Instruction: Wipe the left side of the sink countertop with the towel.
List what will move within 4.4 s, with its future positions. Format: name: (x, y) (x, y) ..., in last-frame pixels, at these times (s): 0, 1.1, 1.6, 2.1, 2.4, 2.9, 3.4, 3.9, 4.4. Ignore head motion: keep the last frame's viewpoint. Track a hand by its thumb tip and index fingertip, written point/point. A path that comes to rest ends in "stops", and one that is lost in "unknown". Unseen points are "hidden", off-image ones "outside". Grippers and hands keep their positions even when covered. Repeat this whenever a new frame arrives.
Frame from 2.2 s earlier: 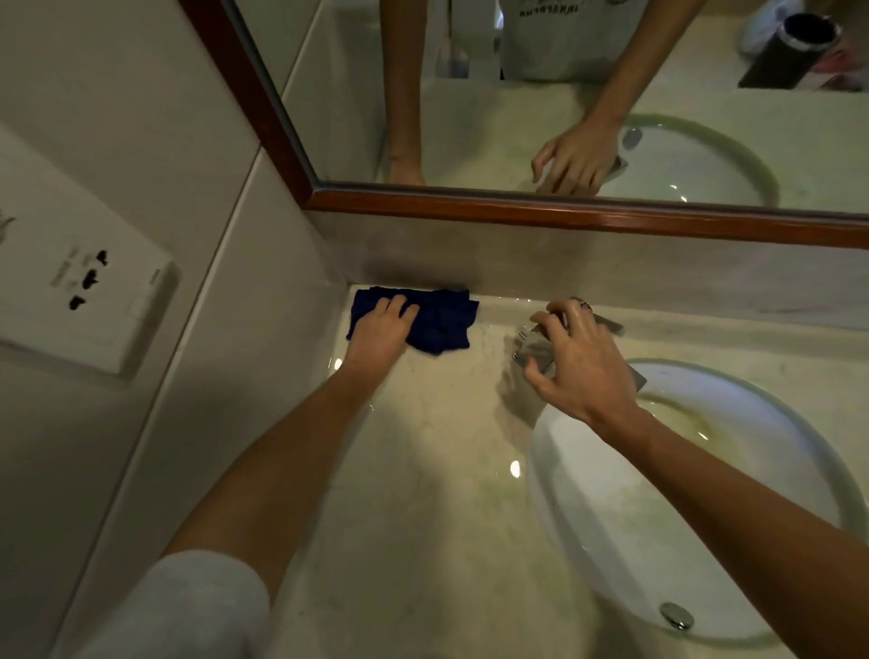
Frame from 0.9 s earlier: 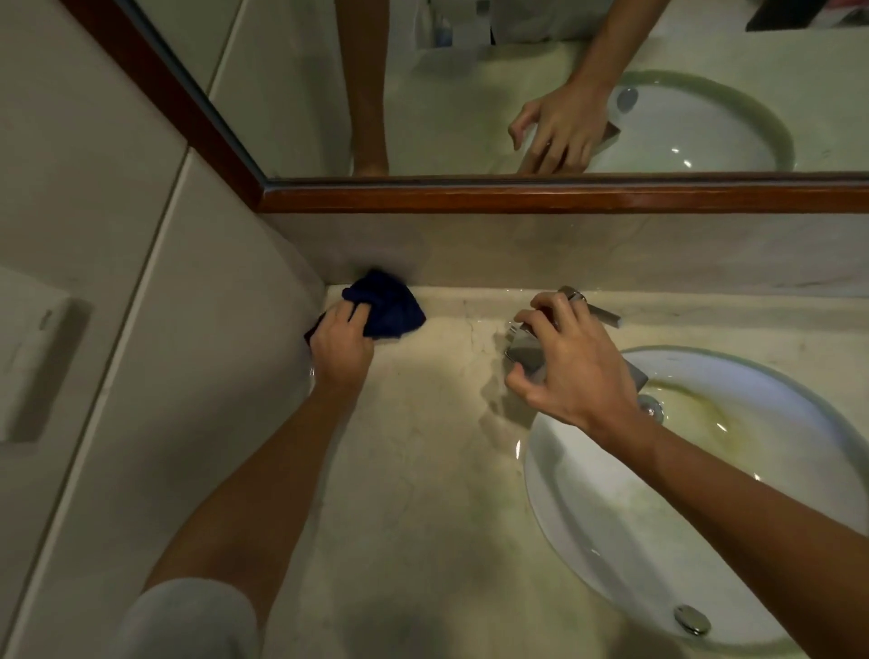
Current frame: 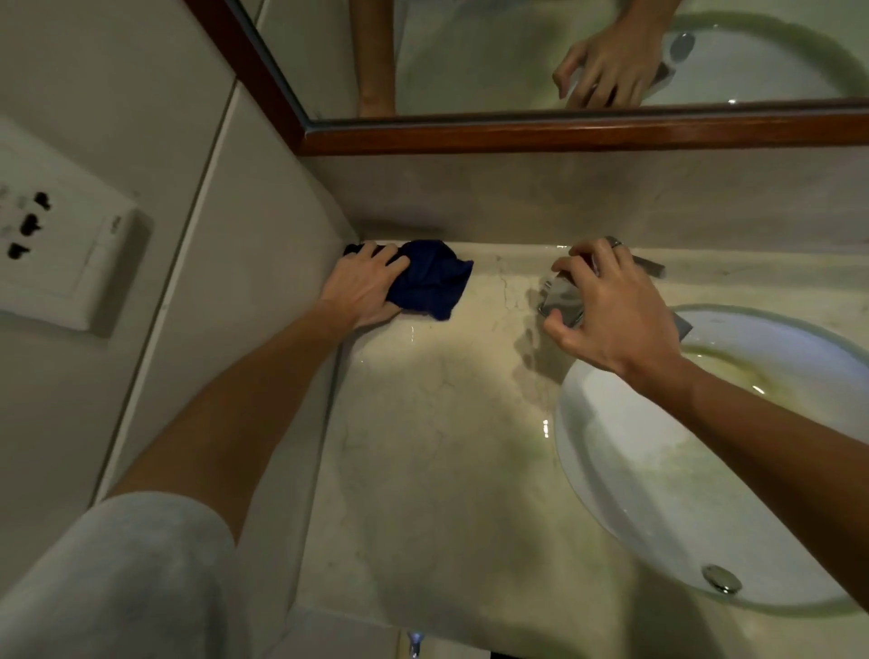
dark blue towel: (421, 277) (351, 498) (503, 542) (710, 508) (650, 480) (351, 465) (645, 455) (375, 308) (614, 411)
left hand: (405, 300)/(395, 271) (357, 533)/(326, 528) (523, 582)/(498, 561) (739, 542)/(713, 530) (651, 474)/(630, 467) (362, 474)/(347, 478) (633, 483)/(623, 469) (377, 322)/(369, 315) (598, 445)/(595, 431)
right hand: (550, 311)/(566, 270) (568, 329)/(585, 270) (572, 334)/(586, 273) (581, 334)/(583, 279) (577, 328)/(579, 278) (566, 323)/(569, 275) (570, 323)/(571, 271) (570, 316)/(567, 267) (568, 313)/(564, 263)

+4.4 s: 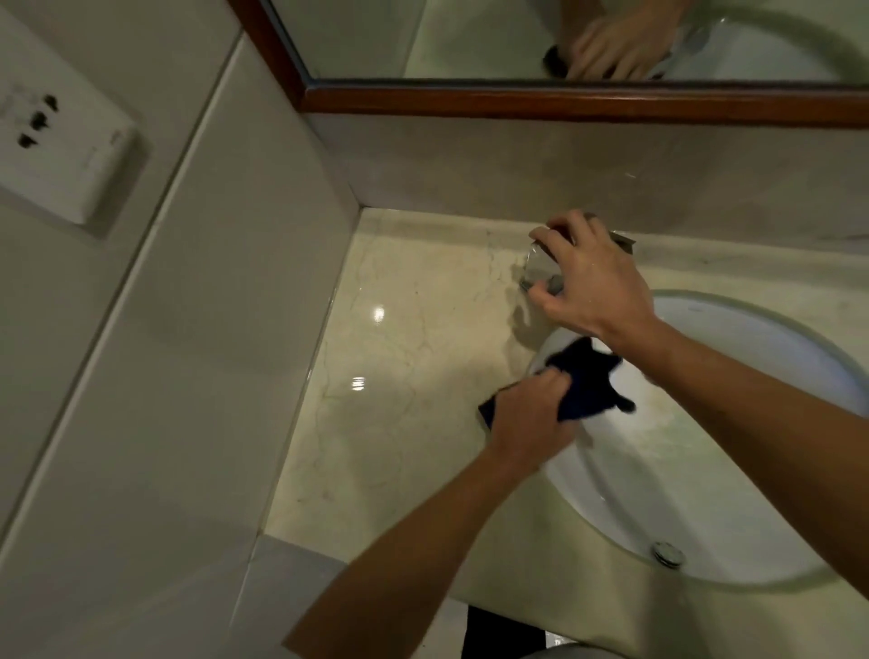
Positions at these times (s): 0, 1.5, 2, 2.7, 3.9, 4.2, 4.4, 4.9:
dark blue towel: (578, 383) (592, 393) (465, 394) (438, 326) (402, 211) (418, 238) (422, 234) (482, 239)
left hand: (560, 414)/(558, 400) (594, 391)/(583, 389) (440, 333)/(471, 350) (435, 344)/(401, 318) (398, 245)/(380, 223) (393, 261)/(390, 233) (404, 250)/(400, 228) (457, 258)/(460, 230)

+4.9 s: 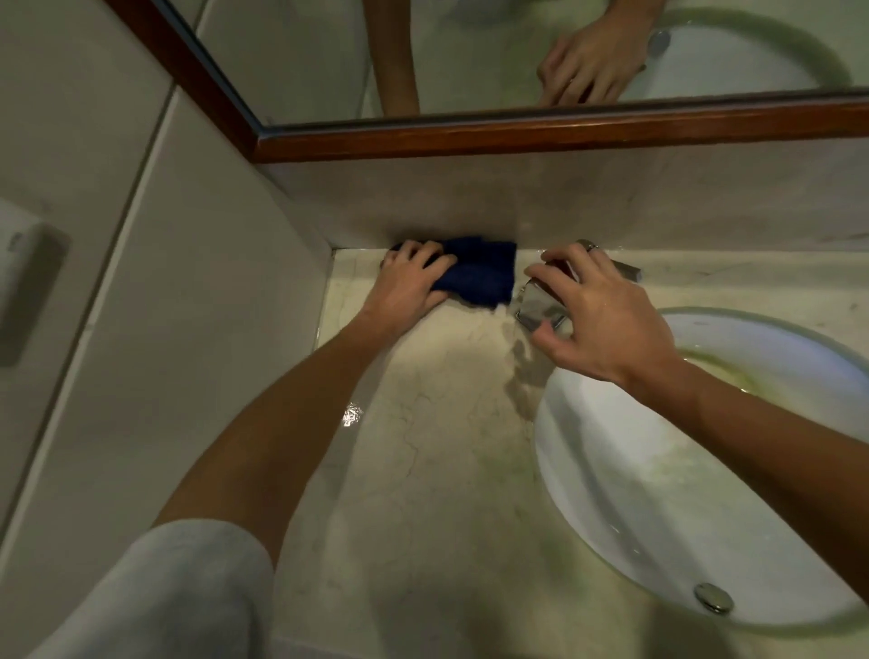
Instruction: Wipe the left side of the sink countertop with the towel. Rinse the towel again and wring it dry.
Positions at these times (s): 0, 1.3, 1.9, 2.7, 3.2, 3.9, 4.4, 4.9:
dark blue towel: (468, 270) (515, 546) (549, 568) (434, 282) (486, 350) (361, 411) (697, 505) (636, 429)
left hand: (444, 294)/(443, 263) (536, 585)/(498, 578) (568, 615)/(528, 597) (420, 280)/(403, 273) (486, 368)/(473, 358) (356, 433)/(342, 423) (689, 477)/(667, 493) (621, 398)/(606, 401)
right hand: (541, 320)/(536, 270) (547, 332)/(552, 283) (550, 329)/(551, 277) (547, 321)/(540, 275) (547, 324)/(539, 277) (543, 323)/(537, 272) (543, 309)/(536, 259) (628, 278)/(616, 255)

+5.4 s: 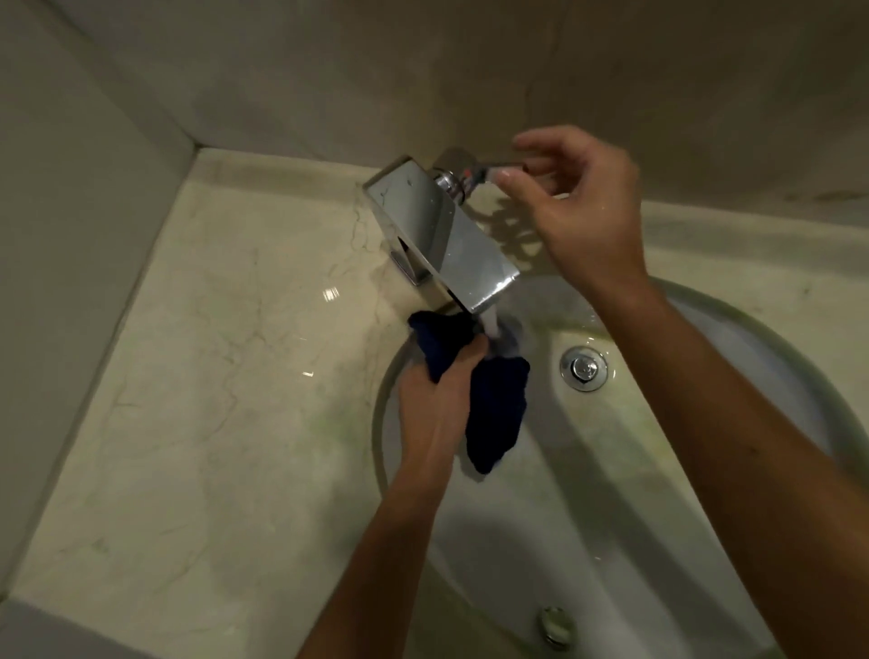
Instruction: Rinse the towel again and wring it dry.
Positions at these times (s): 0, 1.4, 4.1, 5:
dark blue towel: (482, 390) (505, 354) (625, 434) (625, 449)
left hand: (479, 343)/(480, 354) (535, 367)/(502, 318) (614, 319)/(616, 319) (599, 350)/(622, 357)
right hand: (503, 172)/(513, 152) (553, 340)/(539, 373) (623, 433)/(557, 448) (600, 488)/(589, 492)

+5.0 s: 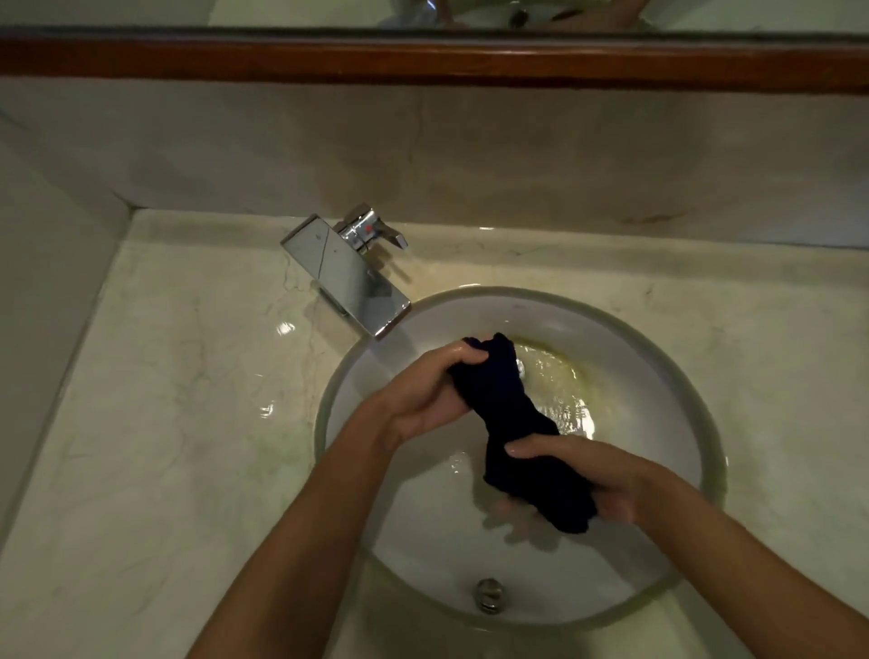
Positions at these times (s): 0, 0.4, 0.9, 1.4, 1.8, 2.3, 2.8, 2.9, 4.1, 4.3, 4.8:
dark blue towel: (519, 432) (506, 443) (512, 440) (485, 430) (549, 432) (558, 458) (510, 419) (505, 427) (526, 414) (597, 391) (625, 380)
left hand: (491, 356)/(510, 359) (504, 379)/(500, 363) (508, 328)/(495, 366) (486, 376)/(480, 379) (497, 338)/(525, 356) (552, 363)/(571, 307) (517, 347)/(511, 377) (512, 370)/(504, 384) (489, 344)/(454, 345) (481, 348)/(506, 398) (626, 343)/(564, 314)
right hand: (499, 466)/(500, 473) (513, 477)/(491, 495) (482, 490)/(515, 499) (489, 435)/(502, 436) (526, 483)/(514, 480) (568, 528)/(503, 513) (484, 450)/(512, 464) (488, 458)/(514, 459) (548, 453)/(568, 417) (619, 434)/(656, 377) (640, 439)/(672, 366)

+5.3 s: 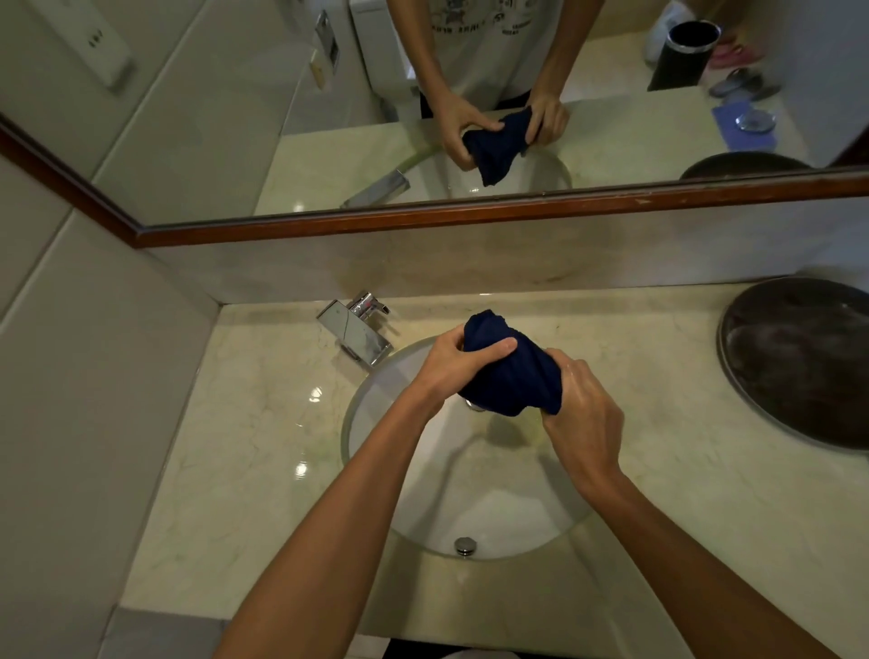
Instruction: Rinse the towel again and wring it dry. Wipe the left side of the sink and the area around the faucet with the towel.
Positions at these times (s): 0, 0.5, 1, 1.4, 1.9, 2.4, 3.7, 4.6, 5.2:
dark blue towel: (509, 368) (513, 352) (486, 353) (493, 383) (462, 363) (369, 415) (266, 352) (303, 348) (276, 347)
left hand: (515, 342)/(501, 333) (489, 354)/(488, 337) (481, 318)/(489, 328) (472, 366)/(471, 311) (442, 324)/(430, 327) (324, 401)/(328, 392) (270, 321)/(249, 318) (313, 312)/(290, 304) (281, 318)/(257, 308)
right hand: (552, 397)/(549, 350) (509, 392)/(530, 294) (517, 310)/(509, 288) (496, 354)/(476, 337) (498, 368)/(494, 363) (398, 383)/(394, 384) (328, 329)/(344, 299) stops

